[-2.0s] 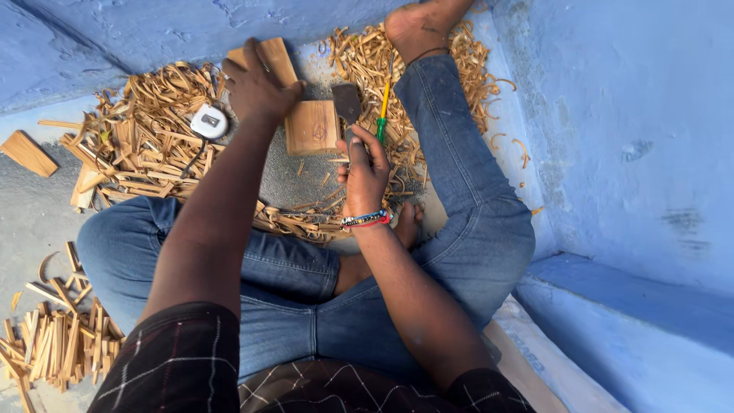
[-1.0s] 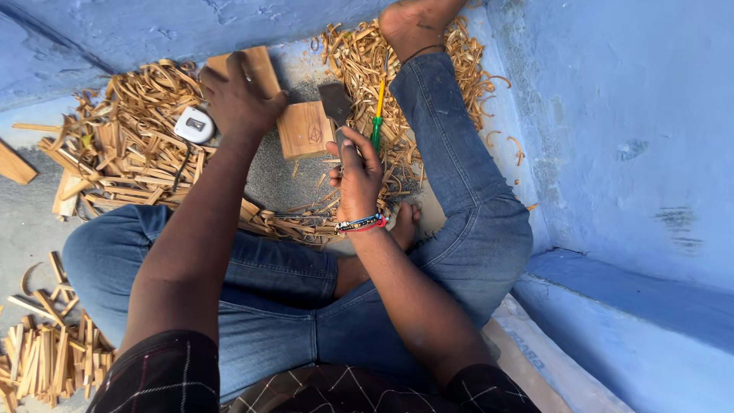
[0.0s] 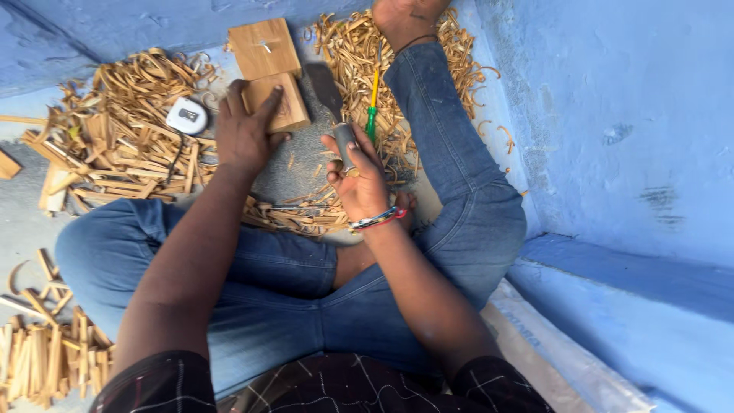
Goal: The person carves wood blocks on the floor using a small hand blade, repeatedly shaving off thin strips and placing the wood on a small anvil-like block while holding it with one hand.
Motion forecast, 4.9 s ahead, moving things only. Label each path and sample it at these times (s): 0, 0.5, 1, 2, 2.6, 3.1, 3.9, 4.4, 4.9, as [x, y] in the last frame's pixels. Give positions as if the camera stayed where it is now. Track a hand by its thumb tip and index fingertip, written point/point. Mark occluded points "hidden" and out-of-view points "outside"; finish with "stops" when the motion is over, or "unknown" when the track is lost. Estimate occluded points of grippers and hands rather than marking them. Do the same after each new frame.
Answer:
wide flat chisel with grey handle: [335, 110] [329, 103] [320, 103] [308, 110] [315, 144] [312, 160] [323, 157] [304, 161] [304, 161]
small square wood block: [276, 103] [265, 98] [270, 99] [256, 105] [254, 109] [260, 99] stops
left hand: [283, 137]/[278, 86] [279, 132]/[268, 81] [279, 130]/[267, 77] [277, 125]/[254, 69] [279, 130]/[250, 73] [288, 115]/[255, 66] [294, 121]/[255, 69] [286, 122]/[254, 69] [282, 120]/[255, 70]
right hand: [349, 143]/[349, 120] [333, 133]/[340, 111] [322, 134]/[329, 110] [302, 137]/[313, 114] [315, 172]/[319, 159] [313, 193]/[320, 184] [326, 195]/[335, 165] [308, 205]/[311, 166] [309, 200]/[312, 166]

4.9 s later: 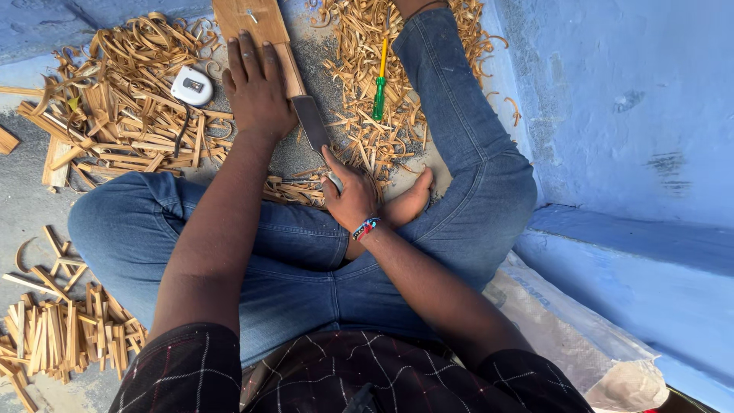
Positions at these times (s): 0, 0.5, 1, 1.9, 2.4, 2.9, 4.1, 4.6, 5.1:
wide flat chisel with grey handle: [317, 139] [318, 138] [318, 137] [317, 136] [317, 136] [319, 136] [319, 134] [321, 120] [328, 139]
left hand: [291, 97]/[262, 42] [292, 97]/[262, 41] [293, 99]/[263, 41] [297, 94]/[261, 40] [295, 94]/[261, 39] [295, 94]/[261, 40] [294, 101]/[260, 43] [299, 98]/[267, 43] [304, 108]/[274, 52]
right hand: [322, 180]/[325, 145] [323, 180]/[325, 144] [323, 180]/[325, 144] [322, 178]/[324, 143] [323, 178]/[324, 144] [327, 176]/[325, 142] [327, 171]/[325, 138] [330, 167]/[328, 130] [333, 173]/[327, 139]

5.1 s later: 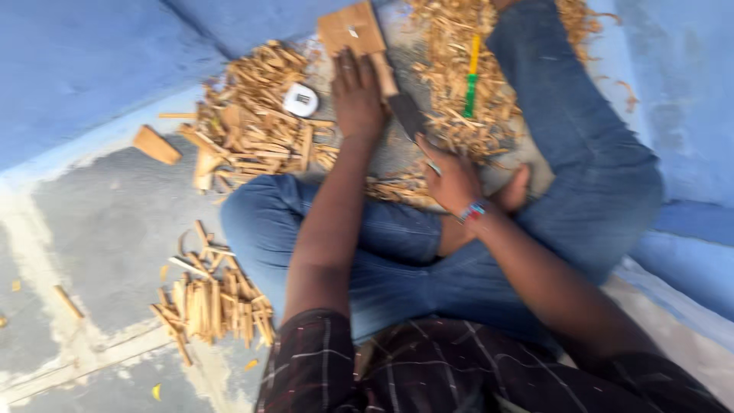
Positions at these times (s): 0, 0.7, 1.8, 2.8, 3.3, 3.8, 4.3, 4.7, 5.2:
wide flat chisel with grey handle: [414, 131] [403, 125] [396, 103] [399, 100] [409, 96] [413, 126] [410, 133] [407, 134] [403, 134]
left hand: [387, 104]/[362, 54] [378, 99]/[351, 49] [380, 104]/[350, 51] [384, 98]/[352, 50] [394, 98]/[361, 51] [387, 105]/[357, 53] [383, 103]/[355, 49] [379, 99]/[354, 46] [374, 98]/[353, 46]
right hand: [419, 163]/[414, 130] [410, 158]/[406, 124] [404, 145]/[401, 111] [407, 142]/[402, 104] [410, 135]/[404, 100] [419, 175]/[425, 139] [416, 173]/[416, 138] [416, 174]/[413, 140] [411, 174]/[408, 139]

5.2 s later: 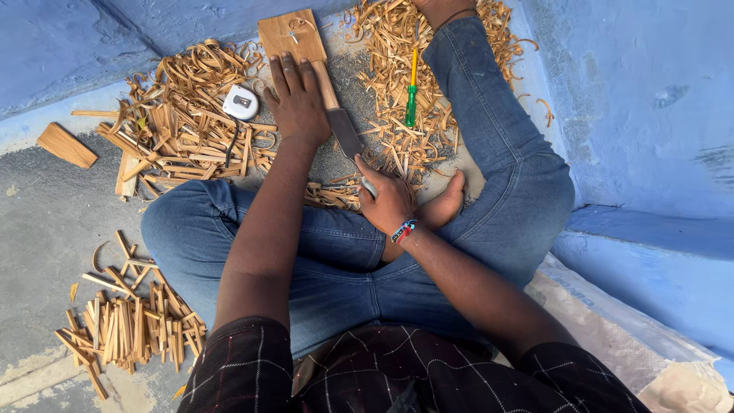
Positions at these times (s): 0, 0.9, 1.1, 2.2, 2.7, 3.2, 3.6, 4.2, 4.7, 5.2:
wide flat chisel with grey handle: [351, 148] [350, 142] [350, 145] [359, 140] [355, 135] [358, 141] [357, 141] [359, 143] [362, 135] [362, 143]
left hand: [323, 110]/[300, 56] [314, 105]/[299, 55] [313, 102]/[300, 55] [332, 99]/[298, 54] [331, 106]/[301, 54] [330, 108]/[300, 56] [330, 109]/[301, 56] [330, 110]/[302, 62] stops
right hand: [360, 189]/[357, 153] [357, 188]/[354, 150] [356, 187]/[353, 149] [375, 176]/[362, 141] [371, 174]/[361, 138] [366, 179]/[363, 143] [364, 181]/[361, 145] [366, 181]/[360, 144] [373, 176]/[366, 142] [373, 181]/[368, 147]

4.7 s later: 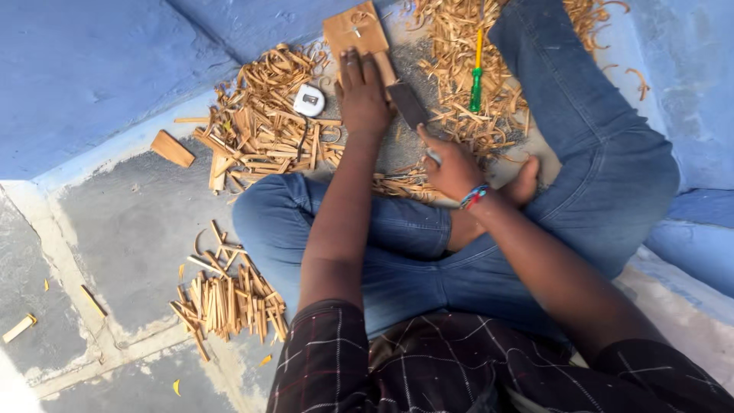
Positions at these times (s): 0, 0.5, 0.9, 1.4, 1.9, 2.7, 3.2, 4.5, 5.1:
wide flat chisel with grey handle: [415, 119] [415, 128] [413, 121] [410, 115] [412, 120] [415, 110] [418, 120] [414, 116] [406, 93]
right hand: [426, 161]/[419, 126] [427, 166]/[421, 131] [422, 159]/[419, 124] [418, 152]/[415, 116] [419, 151]/[410, 112] [423, 155]/[416, 118] [424, 151]/[412, 114] [420, 146]/[410, 105] [419, 139]/[408, 99]

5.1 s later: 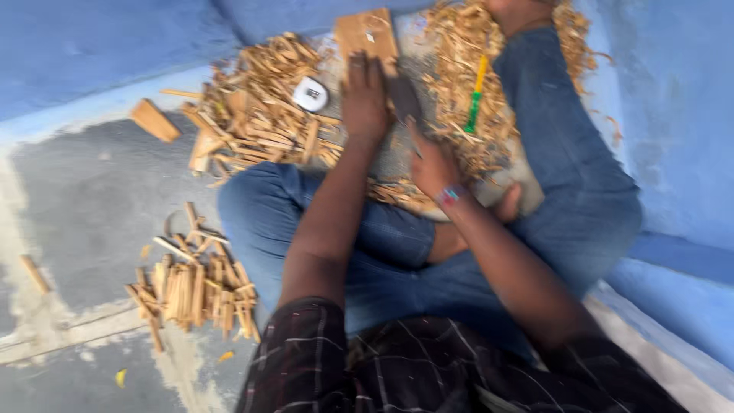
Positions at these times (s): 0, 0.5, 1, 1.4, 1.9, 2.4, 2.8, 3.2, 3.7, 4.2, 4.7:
wide flat chisel with grey handle: [408, 114] [407, 108] [411, 123] [415, 130] [413, 122] [418, 122] [416, 133] [414, 127] [416, 113] [413, 105] [421, 118]
small square wood block: [373, 85] [377, 91] [373, 88] [375, 85] [376, 94] [379, 95] [378, 93] [377, 92] [380, 94] stops
right hand: [414, 159]/[410, 120] [412, 154]/[410, 115] [414, 163]/[415, 126] [414, 166]/[415, 129] [413, 159]/[416, 122] [414, 158]/[416, 122] [419, 166]/[418, 128] [415, 158]/[415, 121] [412, 153]/[413, 116] [414, 145]/[417, 107] [419, 148]/[421, 110]

